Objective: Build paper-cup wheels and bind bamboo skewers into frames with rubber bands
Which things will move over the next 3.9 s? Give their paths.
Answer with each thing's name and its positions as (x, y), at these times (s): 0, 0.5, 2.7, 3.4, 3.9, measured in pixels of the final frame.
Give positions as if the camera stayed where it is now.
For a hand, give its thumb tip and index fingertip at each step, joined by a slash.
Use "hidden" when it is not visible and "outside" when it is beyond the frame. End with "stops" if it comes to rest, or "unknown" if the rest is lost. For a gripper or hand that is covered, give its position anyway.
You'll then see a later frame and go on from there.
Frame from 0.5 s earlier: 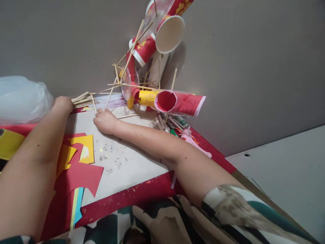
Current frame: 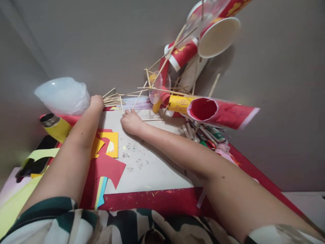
bundle of bamboo skewers: hidden hidden (32, 16) (114, 116) (119, 122)
right hand: (123, 122)/(123, 124) (124, 123)/(123, 124) (121, 122)/(121, 123) (105, 107)/(104, 114) (116, 114)/(116, 119)

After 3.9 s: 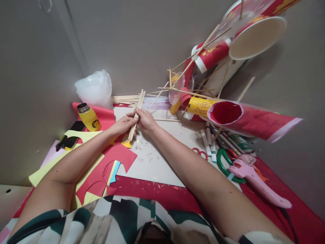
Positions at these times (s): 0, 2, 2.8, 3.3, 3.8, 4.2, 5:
bundle of bamboo skewers: (137, 115) (143, 120) (143, 116) (143, 117) (143, 115) (144, 117) (145, 120)
pair of bamboo skewers: hidden hidden (128, 91) (127, 122) hidden hidden hidden
right hand: (135, 108)/(135, 112) (137, 110)/(140, 114) (140, 106)/(140, 108) (139, 106)/(139, 109) (140, 105)/(140, 108) (138, 107)/(141, 113) (139, 111)/(142, 113)

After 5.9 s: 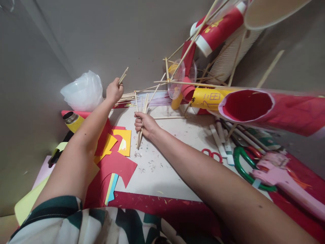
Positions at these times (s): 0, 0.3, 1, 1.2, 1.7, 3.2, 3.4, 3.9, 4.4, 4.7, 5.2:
bundle of bamboo skewers: (142, 122) (142, 121) (142, 122) (142, 121) (142, 121) (142, 121) (144, 119) (140, 112) (129, 122) (137, 137) (140, 146)
small bunch of bamboo skewers: (120, 81) (110, 78) (117, 109) (116, 106) (118, 100) (112, 96) (112, 84) (119, 101) (110, 112) (113, 118) (115, 116)
left hand: (120, 86)/(122, 85) (116, 71)/(118, 71) (126, 99)/(127, 101) (124, 98)/(125, 102) (126, 105)/(125, 104) (119, 96)/(120, 94) (117, 75)/(117, 77) (120, 79)/(123, 86) (96, 97)/(98, 97) (101, 104)/(103, 104) (102, 106)/(106, 107)
right hand: (134, 113)/(138, 116) (134, 113)/(137, 116) (134, 113)/(137, 116) (133, 113)/(137, 116) (133, 113)/(137, 116) (133, 114)/(137, 116) (134, 111)/(137, 114) (129, 105)/(124, 111) (117, 123)/(119, 127) (123, 134)/(121, 140) (127, 138)/(121, 145)

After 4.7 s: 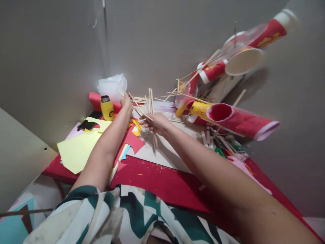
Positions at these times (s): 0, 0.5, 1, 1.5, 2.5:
bundle of bamboo skewers: (153, 119) (154, 125) (170, 123) (159, 122) (173, 142)
small bunch of bamboo skewers: (133, 107) (134, 107) (140, 107) (147, 110) (137, 117)
left hand: (128, 94)/(130, 95) (127, 97)/(130, 99) (127, 95)/(130, 97) (148, 100)/(150, 100) (147, 102)/(143, 100)
right hand: (143, 116)/(142, 118) (144, 119)/(141, 121) (159, 119)/(156, 121) (151, 117)/(150, 119) (164, 133)/(165, 132)

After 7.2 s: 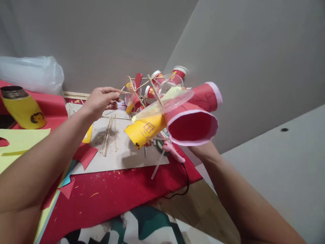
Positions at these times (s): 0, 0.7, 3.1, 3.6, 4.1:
wheel of red and yellow paper tubes: (173, 115) (143, 97) hidden (121, 94) (123, 88)
left hand: (119, 97)/(121, 96) (112, 80)/(113, 84) unknown
right hand: (172, 136)/(178, 142) (151, 120)/(150, 119) (151, 83)/(148, 76) (149, 91)/(151, 89) (144, 102)/(142, 105)

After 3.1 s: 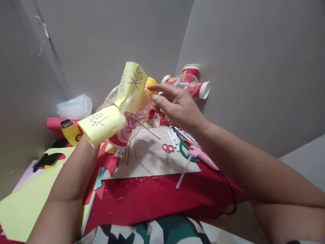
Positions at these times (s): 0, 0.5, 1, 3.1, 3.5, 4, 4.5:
wheel of red and yellow paper tubes: hidden (127, 110) (130, 105) (154, 105) (148, 111) (148, 114) (141, 110)
right hand: (147, 97)/(145, 92) (150, 102)/(150, 101) (147, 113)/(148, 115) (155, 117)/(154, 118) (150, 119)/(149, 120) (150, 125)/(156, 131) (156, 117)/(158, 118)

